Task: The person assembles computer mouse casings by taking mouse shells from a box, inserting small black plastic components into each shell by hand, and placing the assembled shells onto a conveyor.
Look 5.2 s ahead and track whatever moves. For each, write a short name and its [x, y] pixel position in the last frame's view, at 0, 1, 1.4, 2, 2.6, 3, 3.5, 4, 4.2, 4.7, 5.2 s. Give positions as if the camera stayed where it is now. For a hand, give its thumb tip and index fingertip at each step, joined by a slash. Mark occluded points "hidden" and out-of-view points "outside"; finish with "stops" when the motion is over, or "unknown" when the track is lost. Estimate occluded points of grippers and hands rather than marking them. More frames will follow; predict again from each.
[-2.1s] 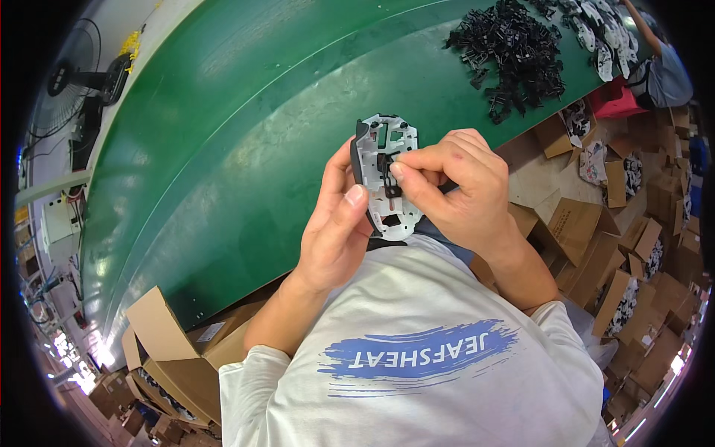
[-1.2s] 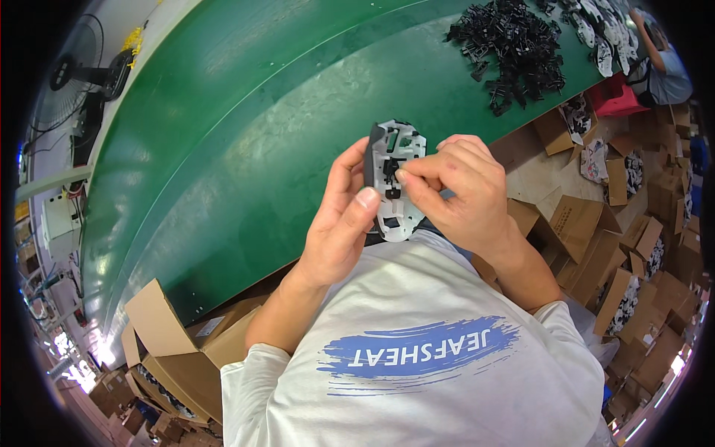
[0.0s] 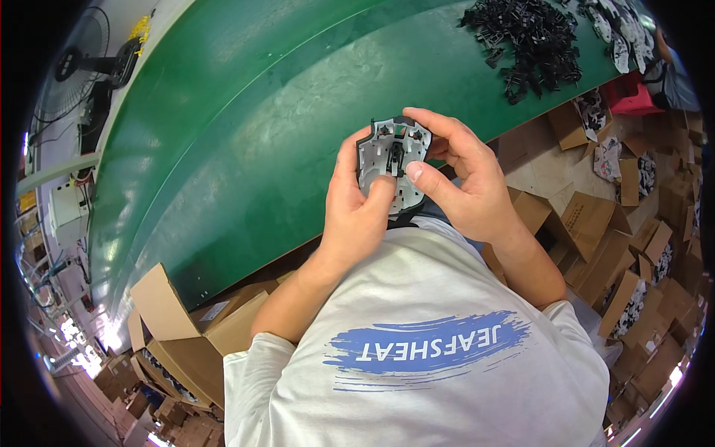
white and black mouse shell: [393, 168] [385, 162] [379, 170] [142, 345] [239, 366] [237, 342] hidden hidden hidden hidden hidden
white and black mouse shell: hidden hidden hidden outside outside outside outside outside [332, 8] [363, 145] [367, 151]
small black plastic clip: [395, 159] [384, 158] [377, 161] [140, 342] hidden hidden hidden hidden hidden hidden hidden
small black plastic clip: hidden hidden hidden [427, 136] [413, 78] [433, 67] [392, 96] [376, 103] [368, 107] [340, 121] [283, 153]
left hand: [383, 178]/[379, 131] [374, 173]/[361, 136] [373, 176]/[360, 133] [135, 367]/[123, 332] [236, 365]/[235, 367] [225, 343]/[228, 345] [143, 333]/[134, 327] outside outside [291, 137]/[335, 107] [255, 163]/[287, 125]
right hand: [413, 170]/[409, 112] [397, 169]/[399, 121] [394, 174]/[384, 109] [429, 128]/[429, 97] [414, 82]/[406, 71] [434, 64]/[429, 49] [403, 99]/[399, 75] [387, 125]/[381, 114] [389, 130]/[386, 119] [354, 117]/[356, 89] [300, 140]/[288, 136]

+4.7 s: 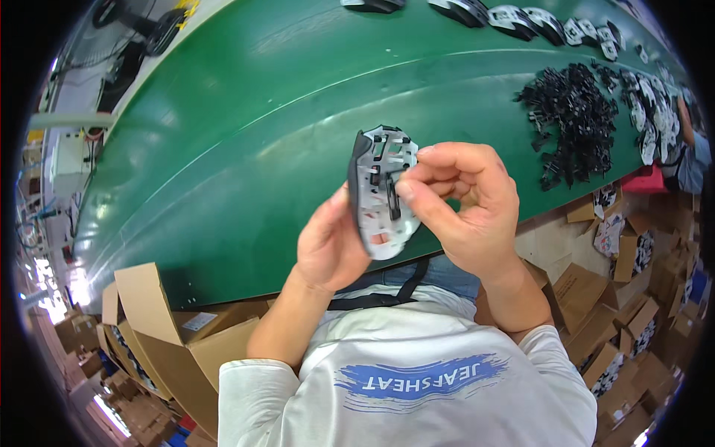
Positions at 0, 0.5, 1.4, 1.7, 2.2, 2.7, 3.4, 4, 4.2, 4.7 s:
white and black mouse shell: [384, 191] [387, 198] [406, 217] [407, 217] [397, 204] [393, 201] [381, 202] [124, 378] [196, 379] hidden
small black plastic clip: [392, 193] [318, 203] [383, 220] [382, 223] [361, 217] [363, 210] [360, 213] hidden hidden hidden
left hand: [332, 191]/[381, 165] [285, 204]/[326, 169] [353, 222]/[388, 188] [345, 222]/[390, 194] [359, 240]/[356, 193] [354, 230]/[342, 193] [352, 229]/[342, 193] [136, 362]/[129, 359] [196, 382]/[185, 378] [138, 343]/[127, 338]
right hand: [406, 192]/[418, 165] [338, 194]/[331, 190] [400, 225]/[400, 218] [406, 234]/[398, 205] [377, 222]/[375, 171] [376, 226]/[379, 166] [374, 226]/[373, 172] [492, 109]/[498, 80] [530, 109]/[536, 86] [498, 103]/[505, 92]

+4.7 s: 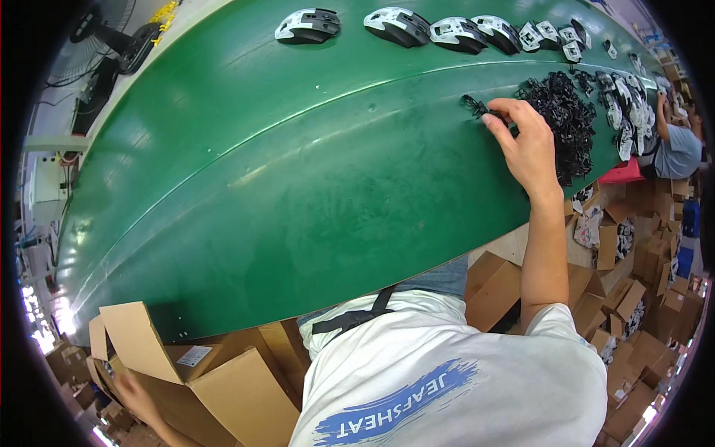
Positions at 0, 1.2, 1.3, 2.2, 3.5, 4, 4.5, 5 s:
white and black mouse shell: [308, 26] [306, 30] [309, 48] [376, 242] [378, 238] [385, 241] [386, 244] [393, 248]
small black plastic clip: [498, 117] [440, 160] [445, 174] [383, 230] [383, 230] [387, 235] [387, 239] [391, 247]
small black plastic clip: [481, 112] [492, 126] stops
left hand: [126, 375]/[113, 370] [320, 31]/[280, 20] [312, 52]/[295, 50] [330, 232]/[380, 215] [348, 225]/[391, 218] [359, 224]/[393, 223] [352, 223]/[397, 221] [366, 230]/[403, 231]
right hand: [489, 118]/[495, 107] [454, 174]/[445, 162] [453, 186]/[447, 174] [386, 233]/[393, 210] [394, 227]/[407, 225] [399, 235]/[405, 235] [405, 240]/[409, 238] [403, 240]/[411, 236]

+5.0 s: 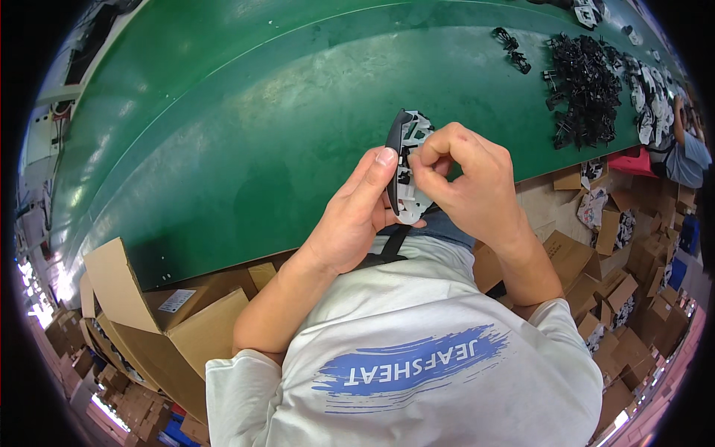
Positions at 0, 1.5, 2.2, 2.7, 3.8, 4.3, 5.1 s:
white and black mouse shell: [410, 167] [393, 164] [389, 160] [388, 151] [402, 195] [211, 208] hidden
small black plastic clip: [406, 170] [394, 158] [385, 152] [385, 147] [403, 192] [216, 203] hidden
small black plastic clip: [520, 61] [520, 61] [520, 61] [520, 61] [520, 61] [520, 61] [473, 78]
left hand: [377, 147]/[419, 156] [383, 176]/[378, 139] [369, 174]/[367, 139] [377, 164]/[368, 131] [359, 152]/[387, 127] [120, 223]/[191, 134] [202, 375]/[206, 372]
right hand: [420, 163]/[430, 158] [412, 181]/[416, 113] [401, 171]/[413, 103] [405, 165]/[415, 97] [445, 231]/[408, 87] [517, 79]/[529, 49] [483, 90]/[480, 68]

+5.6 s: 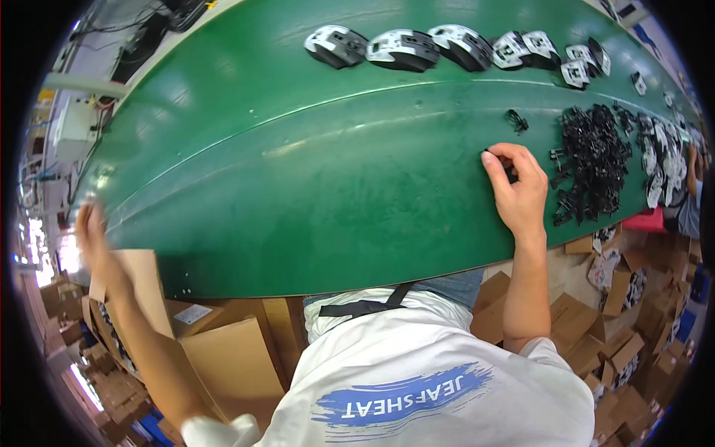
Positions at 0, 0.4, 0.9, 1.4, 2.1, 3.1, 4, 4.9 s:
white and black mouse shell: [336, 46] [333, 49] [360, 207] [396, 226] [400, 237] [413, 238] [391, 217] [386, 210]
small black plastic clip: [488, 154] [488, 198] [391, 245] [416, 219] [398, 241] [411, 240] [385, 215] [385, 209]
left hand: [94, 216]/[91, 201] [326, 61]/[344, 25] [293, 176]/[358, 151] [348, 199]/[400, 180] [361, 214]/[416, 204] [385, 245]/[410, 205] [377, 232]/[370, 192] [374, 222]/[369, 186]
right hand: [487, 158]/[493, 153] [488, 204]/[493, 198] [403, 257]/[410, 237] [432, 224]/[441, 217] [415, 239]/[423, 239] [432, 223]/[430, 179] [400, 233]/[415, 175] [397, 224]/[406, 170]

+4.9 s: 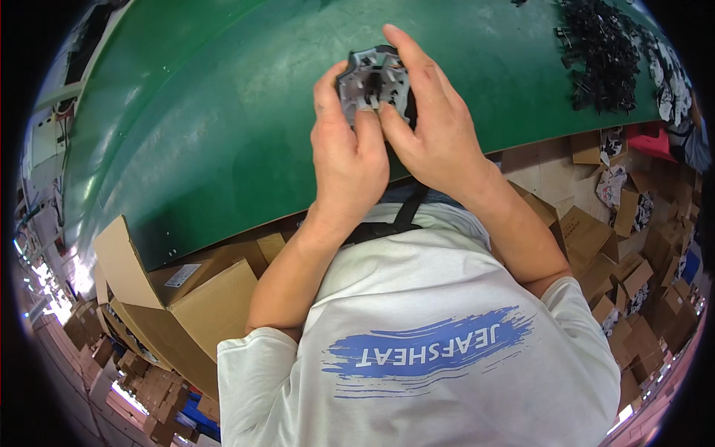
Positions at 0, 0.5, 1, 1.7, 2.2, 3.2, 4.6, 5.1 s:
white and black mouse shell: [375, 89] [381, 117] [371, 105] [370, 111] [352, 92] [179, 350] hidden hidden
white and black mouse shell: outside outside outside outside outside outside [317, 69] [386, 95]
small black plastic clip: [373, 86] [374, 113] [366, 107] [354, 96] [345, 90] hidden hidden hidden
small black plastic clip: [518, 2] [518, 2] [518, 2] [518, 2] [518, 2] outside [404, 106] [387, 90]
left hand: [363, 107]/[349, 64] [327, 78]/[356, 50] [335, 89]/[351, 45] [351, 94]/[354, 55] [299, 78]/[334, 47] [167, 352]/[164, 340] [210, 59]/[296, 9] [328, 76]/[382, 53]
right hand: [392, 104]/[392, 31] [397, 126]/[387, 33] [418, 158]/[386, 138] [399, 159]/[374, 141] [395, 134]/[368, 111] [505, 1]/outside [426, 94]/[431, 50] [403, 90]/[414, 82]

